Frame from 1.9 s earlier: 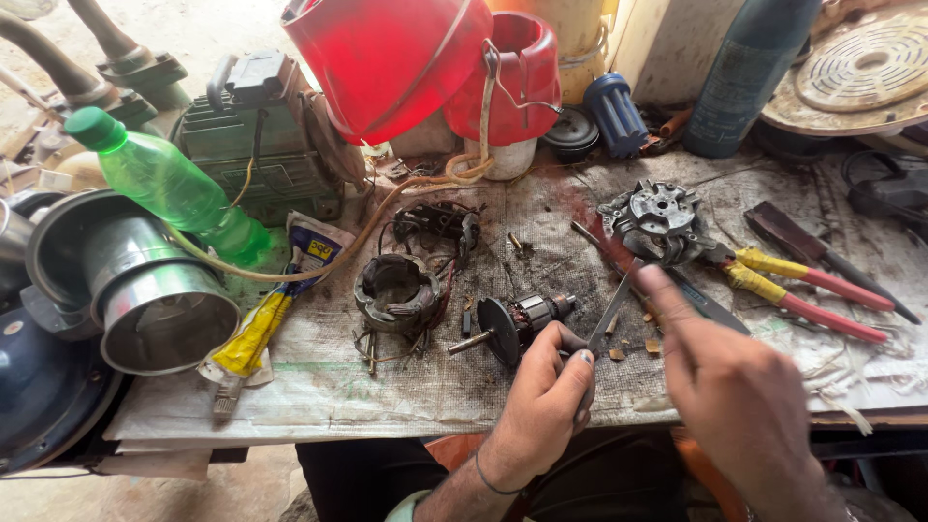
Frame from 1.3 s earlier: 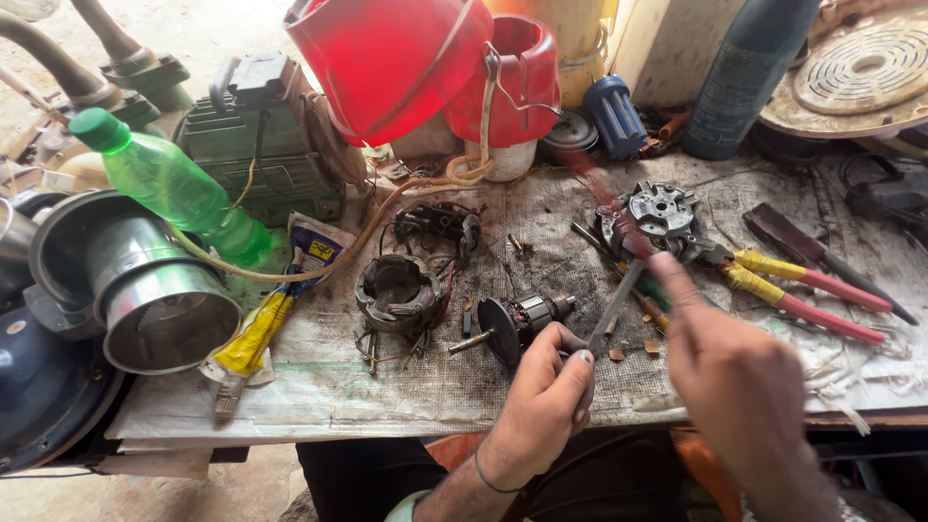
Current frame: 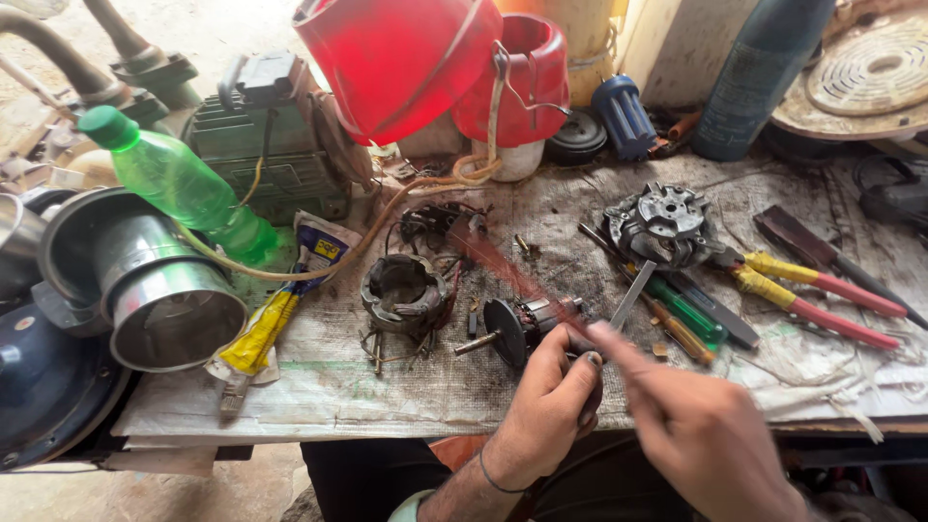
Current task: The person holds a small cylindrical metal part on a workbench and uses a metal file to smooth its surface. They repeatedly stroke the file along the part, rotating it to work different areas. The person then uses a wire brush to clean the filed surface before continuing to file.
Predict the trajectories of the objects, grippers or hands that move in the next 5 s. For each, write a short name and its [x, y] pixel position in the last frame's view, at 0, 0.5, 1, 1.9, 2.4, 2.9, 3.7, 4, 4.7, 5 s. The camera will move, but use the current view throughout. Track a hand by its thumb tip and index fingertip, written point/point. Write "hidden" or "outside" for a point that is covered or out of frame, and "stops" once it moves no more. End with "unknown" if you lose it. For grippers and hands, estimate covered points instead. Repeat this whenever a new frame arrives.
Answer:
red hacksaw blade: [539, 294] [631, 231] [618, 255] [651, 236] [595, 275] [546, 299] [630, 241] [643, 238] [547, 302] [548, 306]
right hand: [629, 373]/[603, 311] [667, 330]/[658, 267] [661, 342]/[649, 275] [696, 319]/[686, 255] [652, 353]/[643, 299] [633, 373]/[606, 301] [682, 331]/[676, 272] [690, 321]/[679, 264] [636, 374]/[607, 313] [641, 378]/[612, 317]

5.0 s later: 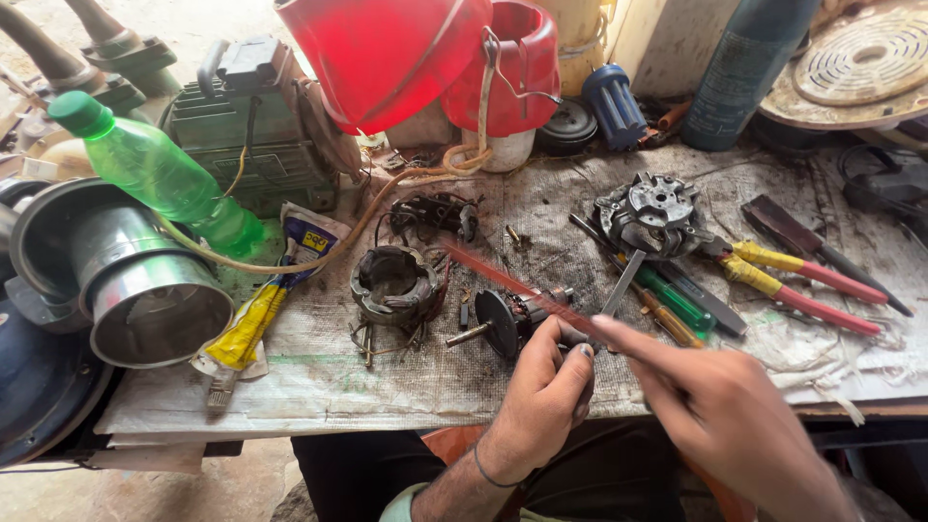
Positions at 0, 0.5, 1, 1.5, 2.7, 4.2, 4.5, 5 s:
red hacksaw blade: [539, 297] [601, 253] [598, 248] [637, 234] [830, 261] stops
flat grey metal file: [616, 296] [608, 300] [605, 303] [603, 303] [626, 317] [622, 319] [612, 319] [603, 333]
left hand: [586, 351]/[591, 349] [582, 349]/[580, 354] [581, 349]/[578, 357] [581, 350]/[577, 355] [584, 366]/[603, 375] [600, 381]/[598, 374] [611, 387]/[597, 377] [614, 386]/[597, 375]
right hand: [631, 367]/[602, 307] [651, 337]/[641, 283] [660, 338]/[645, 281] [675, 323]/[668, 260] [621, 383]/[612, 344] [631, 422]/[637, 393] [627, 445]/[642, 392] [624, 453]/[635, 395]

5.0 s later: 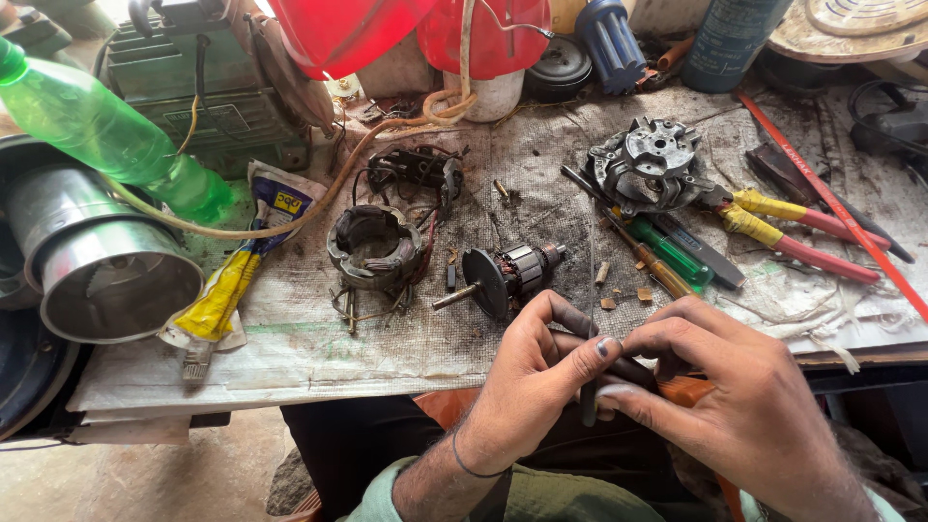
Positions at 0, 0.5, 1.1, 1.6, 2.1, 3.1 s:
red hacksaw blade: [832, 203] [832, 203] [806, 180] [839, 153] [634, 191] [581, 223]
flat grey metal file: [596, 290] [592, 293] [617, 270] [593, 264] [600, 271] [641, 265]
left hand: [606, 342]/[589, 332] [608, 344]/[591, 328] [598, 330]/[603, 317] [577, 316]/[600, 304] [588, 324]/[599, 315] [624, 323]/[627, 319]
right hand: [616, 407]/[627, 350] [619, 400]/[633, 346] [829, 226]/[841, 204] [879, 217]/[884, 202] [673, 266]/[648, 220] [664, 286]/[640, 234]

